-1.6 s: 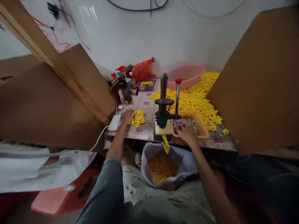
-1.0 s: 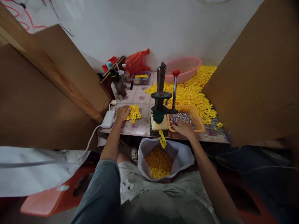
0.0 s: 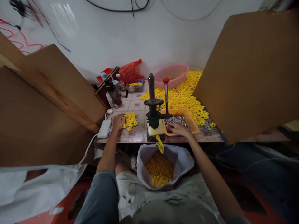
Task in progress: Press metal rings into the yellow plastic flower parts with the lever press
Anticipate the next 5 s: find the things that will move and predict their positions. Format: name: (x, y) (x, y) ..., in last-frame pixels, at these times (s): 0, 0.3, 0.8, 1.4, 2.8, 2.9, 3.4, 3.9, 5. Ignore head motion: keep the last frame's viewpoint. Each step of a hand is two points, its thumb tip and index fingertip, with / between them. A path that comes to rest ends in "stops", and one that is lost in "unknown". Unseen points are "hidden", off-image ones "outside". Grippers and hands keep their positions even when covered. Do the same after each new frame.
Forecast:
yellow plastic flower part: hidden hidden hidden hidden hidden hidden hidden (145, 124) (153, 133)
left hand: (124, 117)/(125, 115) (124, 117)/(125, 114) (124, 117)/(124, 114) (124, 117)/(125, 114) (122, 112)/(124, 111) (118, 114)/(120, 111) (134, 130)/(131, 126) (142, 122)/(146, 122) (154, 135)/(154, 131)
right hand: (168, 127)/(170, 131) (168, 127)/(170, 131) (169, 124)/(169, 127) (170, 125)/(169, 126) (170, 123)/(168, 124) (170, 122)/(168, 124) (171, 122)/(168, 122) (160, 126)/(159, 127) (155, 134)/(154, 134)

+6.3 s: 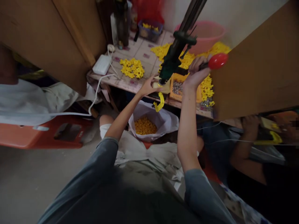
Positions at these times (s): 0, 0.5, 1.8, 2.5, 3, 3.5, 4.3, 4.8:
press lever with red knob: (205, 65) (201, 63) hidden (200, 39) stops
yellow plastic flower part: (160, 84) (158, 84) (154, 76) (156, 110) (151, 108) hidden hidden hidden
left hand: (163, 89)/(160, 75) (163, 88)/(160, 78) (157, 79)/(153, 79) (157, 114)/(158, 110) (151, 109)/(155, 103) (132, 73)/(127, 65) (132, 78)/(130, 74) (135, 80)/(134, 75)
right hand: (211, 61)/(186, 63) (214, 42)/(196, 61) unknown

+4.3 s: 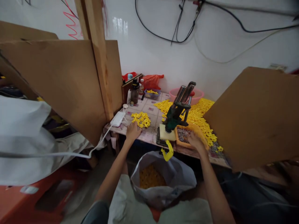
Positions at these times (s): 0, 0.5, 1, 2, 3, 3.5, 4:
yellow plastic flower part: hidden hidden (156, 126) (162, 129) (165, 133) stops
left hand: (140, 128)/(138, 124) (143, 129)/(142, 125) (158, 123)/(158, 125) (164, 131)/(163, 129) (164, 131)/(162, 127) (147, 128)/(145, 124) (158, 125)/(157, 125)

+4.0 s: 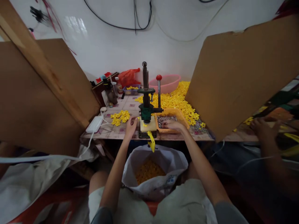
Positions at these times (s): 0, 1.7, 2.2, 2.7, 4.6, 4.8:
press lever with red knob: (159, 90) (164, 82) (160, 90) (160, 90) (162, 82) (168, 106)
yellow plastic flower part: (139, 118) (145, 124) (145, 124) (145, 124) hidden hidden
yellow plastic flower part: hidden hidden hidden (136, 118) (140, 124) (142, 128)
left hand: (136, 118)/(136, 119) (134, 120)/(133, 118) (133, 123)/(131, 119) (139, 118)/(138, 116) (146, 126)/(145, 121) (133, 117)/(132, 114)

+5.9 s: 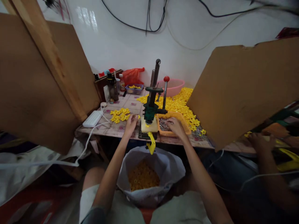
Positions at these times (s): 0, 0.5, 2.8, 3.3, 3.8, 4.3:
press lever with red knob: (165, 91) (165, 91) (165, 91) (165, 91) (165, 91) (167, 85)
yellow plastic flower part: (139, 117) (146, 124) (146, 127) (146, 127) hidden hidden
yellow plastic flower part: hidden hidden (137, 116) (145, 124) (145, 126) (147, 126)
left hand: (138, 116)/(138, 116) (146, 127)/(146, 123) (138, 117)/(136, 114) (146, 126)/(146, 122) (146, 129)/(146, 124) (142, 121)/(143, 117)
right hand: (165, 122)/(164, 124) (150, 128)/(149, 130) (165, 124)/(163, 126) (150, 128)/(150, 130) (149, 128)/(147, 126) (170, 77)/(163, 84)

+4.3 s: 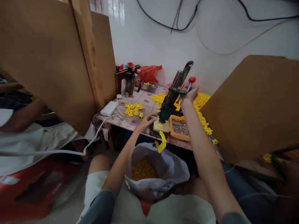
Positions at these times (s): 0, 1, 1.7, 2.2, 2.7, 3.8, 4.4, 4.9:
press lever with red knob: (188, 89) (184, 95) stops
yellow plastic flower part: hidden hidden (157, 118) (158, 126) (158, 125) stops
yellow plastic flower part: hidden hidden hidden hidden hidden hidden (143, 112) (154, 115)
left hand: (156, 119)/(157, 116) (149, 120)/(152, 117) (158, 121)/(157, 118) (159, 130)/(158, 125) (160, 127)/(159, 123) (141, 111)/(141, 110) (143, 110)/(142, 110) (156, 116)/(154, 114)

